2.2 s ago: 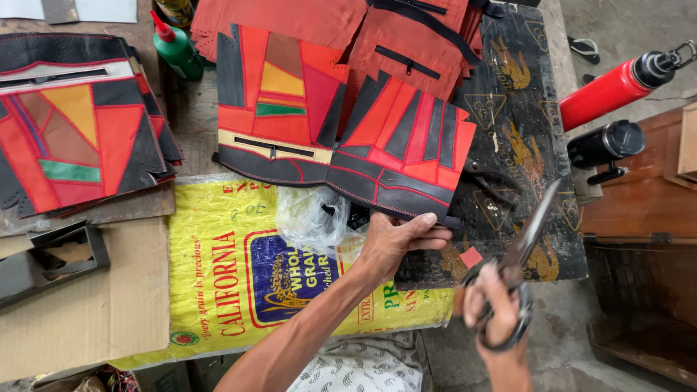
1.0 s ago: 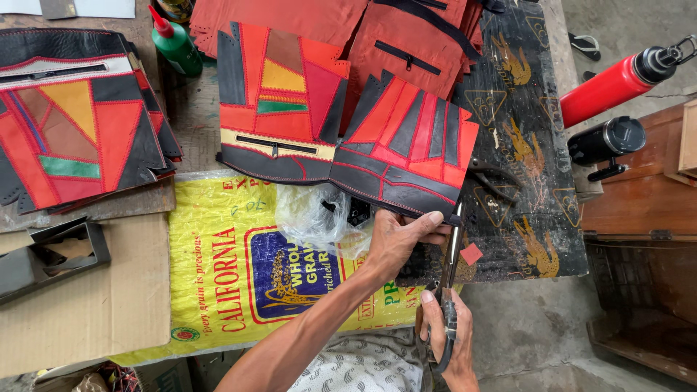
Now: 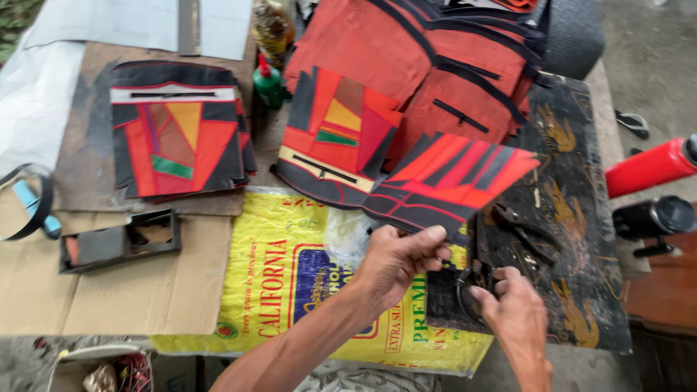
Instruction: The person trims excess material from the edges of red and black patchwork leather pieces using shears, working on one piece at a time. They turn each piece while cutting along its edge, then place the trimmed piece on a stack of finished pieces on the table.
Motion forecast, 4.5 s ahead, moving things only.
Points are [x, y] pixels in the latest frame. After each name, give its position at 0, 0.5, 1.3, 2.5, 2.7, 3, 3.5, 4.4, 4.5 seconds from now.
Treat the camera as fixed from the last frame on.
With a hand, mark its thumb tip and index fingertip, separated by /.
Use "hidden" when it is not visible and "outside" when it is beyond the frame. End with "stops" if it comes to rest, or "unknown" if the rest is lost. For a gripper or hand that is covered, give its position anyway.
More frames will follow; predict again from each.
red and black patchwork leather piece: [381, 166] [379, 168] [295, 158] [343, 244] [344, 242] [346, 248] [339, 257] stops
clear plastic bag of zipper sliders: [351, 234] [351, 234] [382, 234] [394, 200] [406, 206] [414, 221] stops
left hand: [436, 231]/[439, 232] [428, 252]/[403, 248] [373, 168]/[348, 167] [297, 182]/[312, 167] [342, 201]/[345, 189] [371, 210]/[360, 208] [375, 224]/[353, 225] [382, 229]/[377, 233] [384, 231]/[375, 235]
right hand: [476, 280]/[500, 269] [449, 199]/[448, 197] [398, 249]/[392, 234] [405, 242]/[402, 227] [414, 239]/[409, 230] [416, 240]/[417, 233] [440, 236]/[434, 226] [450, 243]/[448, 234] [450, 246]/[446, 240]

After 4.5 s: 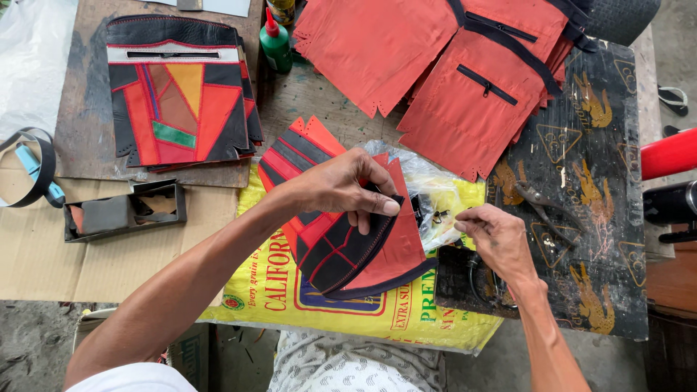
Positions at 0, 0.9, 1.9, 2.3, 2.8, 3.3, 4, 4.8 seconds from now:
red and black patchwork leather piece: [351, 234] [355, 234] [355, 235] [354, 236] [359, 210] [349, 196] [377, 212] [377, 235]
small black zipper slider: [457, 222] [410, 197] [407, 196] [403, 192] [357, 131] outside [373, 125] [391, 162]
left hand: [397, 209]/[387, 212] [400, 202]/[398, 209] [400, 197]/[398, 204] [398, 196]/[396, 204] [340, 138]/[343, 144] outside [364, 136]/[367, 144] [384, 178]/[384, 185]
right hand: [464, 225]/[461, 219] [426, 196]/[417, 189] [418, 197]/[412, 187] [415, 193]/[408, 182] [415, 282]/[406, 237] [539, 140]/[542, 128] [407, 152]/[402, 130] [407, 194]/[416, 150]

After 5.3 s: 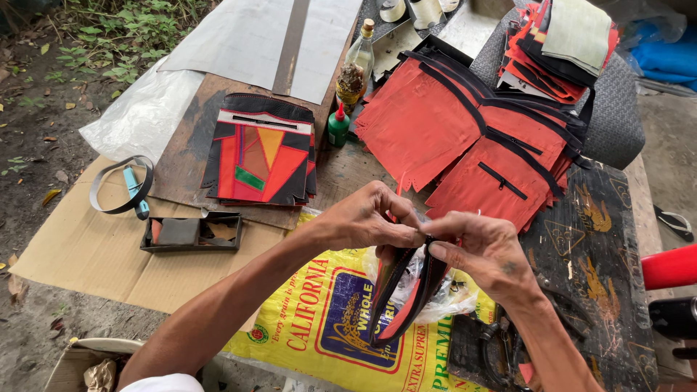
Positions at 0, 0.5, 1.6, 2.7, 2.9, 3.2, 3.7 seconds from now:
right hand: [434, 255]/[429, 231] [434, 256]/[426, 241] [439, 252]/[434, 232] [440, 250]/[436, 234] [440, 250]/[437, 233] [439, 248]/[436, 232] [439, 238]/[440, 228]

